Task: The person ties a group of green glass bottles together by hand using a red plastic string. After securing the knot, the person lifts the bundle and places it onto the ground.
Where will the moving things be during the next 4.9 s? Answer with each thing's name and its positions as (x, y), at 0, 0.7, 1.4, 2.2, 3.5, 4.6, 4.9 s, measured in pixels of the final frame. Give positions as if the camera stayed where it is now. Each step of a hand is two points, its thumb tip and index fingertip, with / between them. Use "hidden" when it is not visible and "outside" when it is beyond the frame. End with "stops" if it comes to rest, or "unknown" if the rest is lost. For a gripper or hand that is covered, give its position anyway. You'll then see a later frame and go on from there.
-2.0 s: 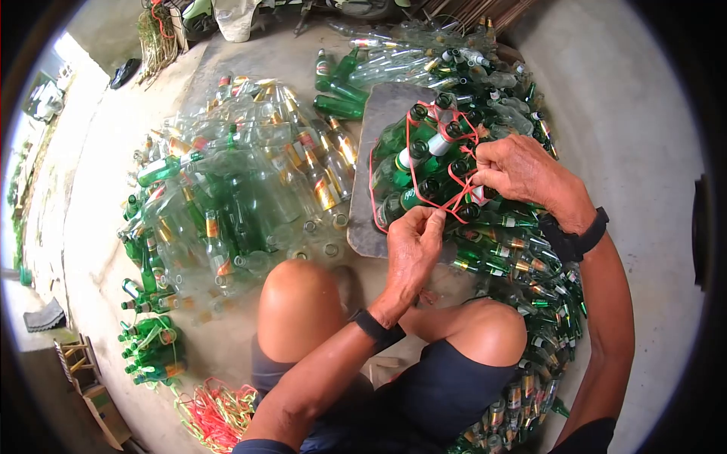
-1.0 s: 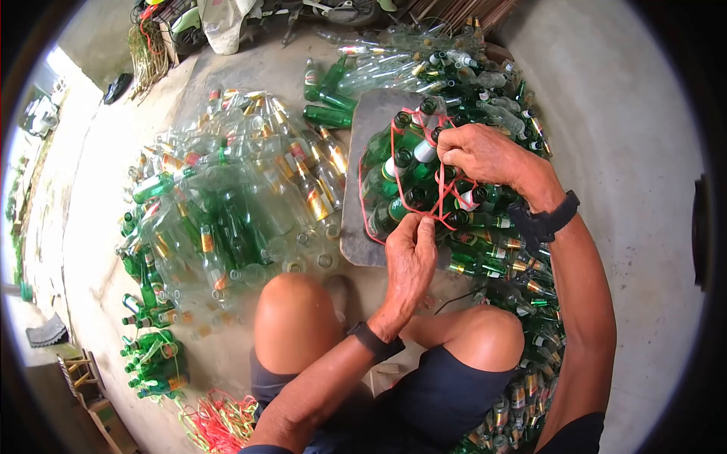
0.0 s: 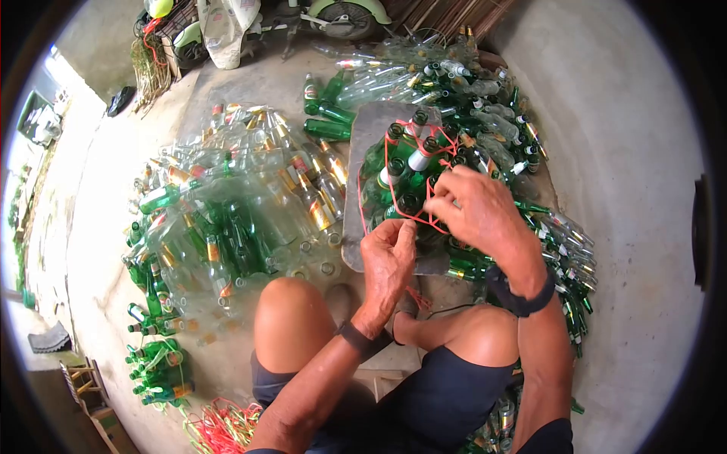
bundle of green glass bottles: (409, 179) (409, 179) (409, 179) (409, 179) (402, 195) (394, 194) (394, 194)
red plastic string: (426, 191) (432, 195) (439, 192) (434, 195) (416, 205) (404, 207) (401, 207)
left hand: (409, 220)/(414, 232) (404, 215)/(399, 221) (418, 179)/(409, 182) (395, 188)/(393, 183) (434, 225)/(435, 225) (420, 225)/(418, 241) (425, 227)/(424, 244)
right hand: (436, 201)/(447, 198) (434, 225)/(444, 220) (435, 228)/(438, 217) (440, 230)/(451, 217) (482, 193)/(475, 168) (444, 212)/(443, 215) (449, 208)/(448, 208)

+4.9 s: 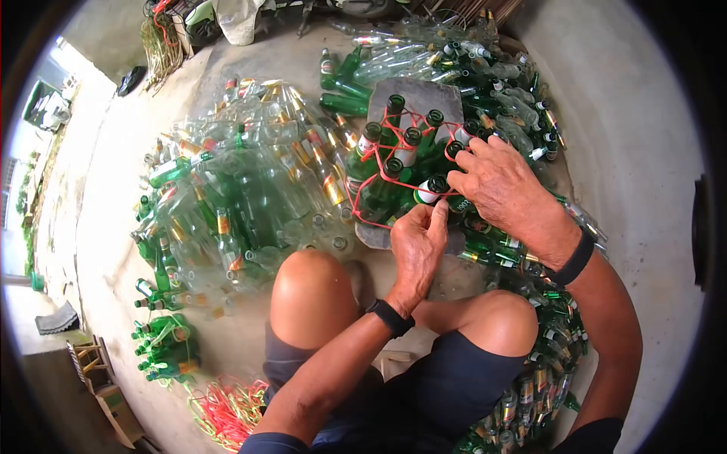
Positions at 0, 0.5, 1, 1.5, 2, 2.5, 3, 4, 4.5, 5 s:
red plastic string: (420, 180) (432, 183) (438, 183) (444, 178) (448, 179) (446, 178) (438, 183) (444, 183) (449, 151) (443, 156)
left hand: (443, 203)/(442, 221) (444, 201)/(446, 212) (446, 205)/(447, 215) (450, 203)/(453, 210) (448, 203)/(456, 211) (441, 208)/(449, 218) (434, 212)/(439, 222) (430, 199)/(429, 201) (435, 153)/(427, 154) (410, 176)/(399, 177)
right hand: (470, 184)/(469, 183) (491, 170)/(491, 164) (479, 152)/(489, 143) (463, 132)/(469, 131) (451, 135)/(450, 134) (456, 138)/(450, 138) (459, 190)/(462, 175) (454, 185)/(462, 180) (449, 184)/(454, 174) (462, 181)/(462, 177)

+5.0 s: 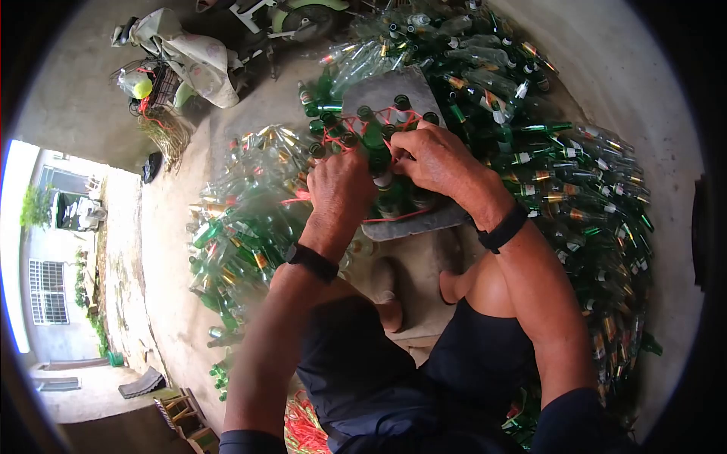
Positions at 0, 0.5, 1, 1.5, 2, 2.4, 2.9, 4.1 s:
red plastic string: (378, 142) (376, 149) (367, 167) (353, 173) (351, 174) (356, 174) (358, 162) (361, 153)
left hand: (361, 172)/(354, 176) (361, 179)/(365, 178) (361, 189)/(365, 190) (361, 182)/(369, 193) (363, 183)/(373, 197) (358, 186)/(373, 196) (354, 180)/(374, 190) (367, 177)/(382, 175)
right hand: (399, 156)/(400, 152) (398, 164)/(402, 155) (403, 166)/(402, 156) (373, 167)/(365, 170) (369, 173)/(370, 177) (374, 147)/(373, 145) (360, 128)/(365, 118) (347, 123)/(347, 123)

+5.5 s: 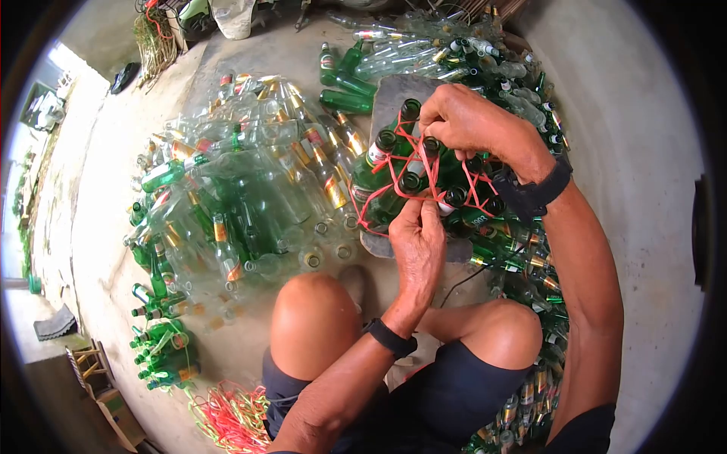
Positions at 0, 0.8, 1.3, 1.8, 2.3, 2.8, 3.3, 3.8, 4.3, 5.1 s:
left hand: (429, 198)/(442, 198) (418, 210)/(426, 204) (413, 208)/(419, 205) (404, 215)/(407, 210) (408, 213)/(406, 209) (426, 183)/(418, 189) (456, 133)/(435, 141) (427, 216)/(424, 210) (433, 215)/(428, 206) (436, 196)/(440, 183)
right hand: (442, 135)/(436, 138) (435, 126)/(423, 122) (435, 201)/(441, 184) (432, 195)/(439, 187) (432, 193)/(437, 186) (428, 192)/(433, 185) (436, 174)/(439, 177) (444, 163)/(445, 167) (448, 151)/(455, 165) (455, 159)/(459, 163)

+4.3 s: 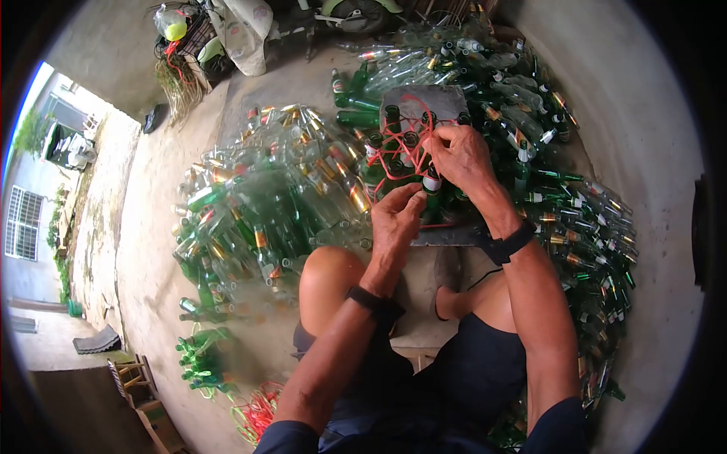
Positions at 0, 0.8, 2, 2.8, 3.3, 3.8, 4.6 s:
red plastic string: (415, 154) (417, 154) (415, 156) (422, 158) (419, 156) (419, 132) (431, 131)
left hand: (423, 192)/(422, 188) (422, 175)/(427, 166) (420, 176)/(425, 167) (426, 179)/(430, 168) (421, 189)/(424, 186) (416, 156)/(411, 139) (419, 140)/(415, 146)
right hand: (425, 138)/(435, 149) (433, 144)/(440, 147) (430, 149)/(435, 151) (432, 133)/(439, 134) (427, 130)/(433, 128) (427, 124)/(435, 124) (461, 104)/(462, 111)

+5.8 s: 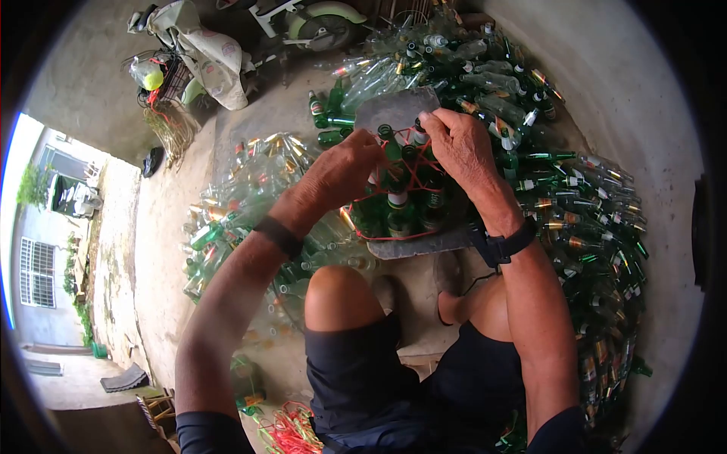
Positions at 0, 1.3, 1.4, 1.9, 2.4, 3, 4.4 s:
bundle of green glass bottles: (401, 180) (401, 180) (401, 180) (398, 182) (379, 197) (363, 209) (227, 400)
red plastic string: (409, 165) (411, 167) (411, 167) (409, 165) (386, 177) (361, 182) (185, 408)
left hand: (372, 162)/(381, 164) (366, 199)/(377, 178) (363, 200)/(372, 181) (346, 194)/(357, 181) (338, 227)/(350, 212) (337, 234)/(350, 211) (217, 446)/(200, 430)
right hand: (424, 115)/(436, 133) (433, 133)/(444, 146) (433, 133)/(445, 146) (432, 136)/(447, 149) (418, 139)/(438, 152) (417, 144)/(436, 156) (428, 159)/(444, 165)

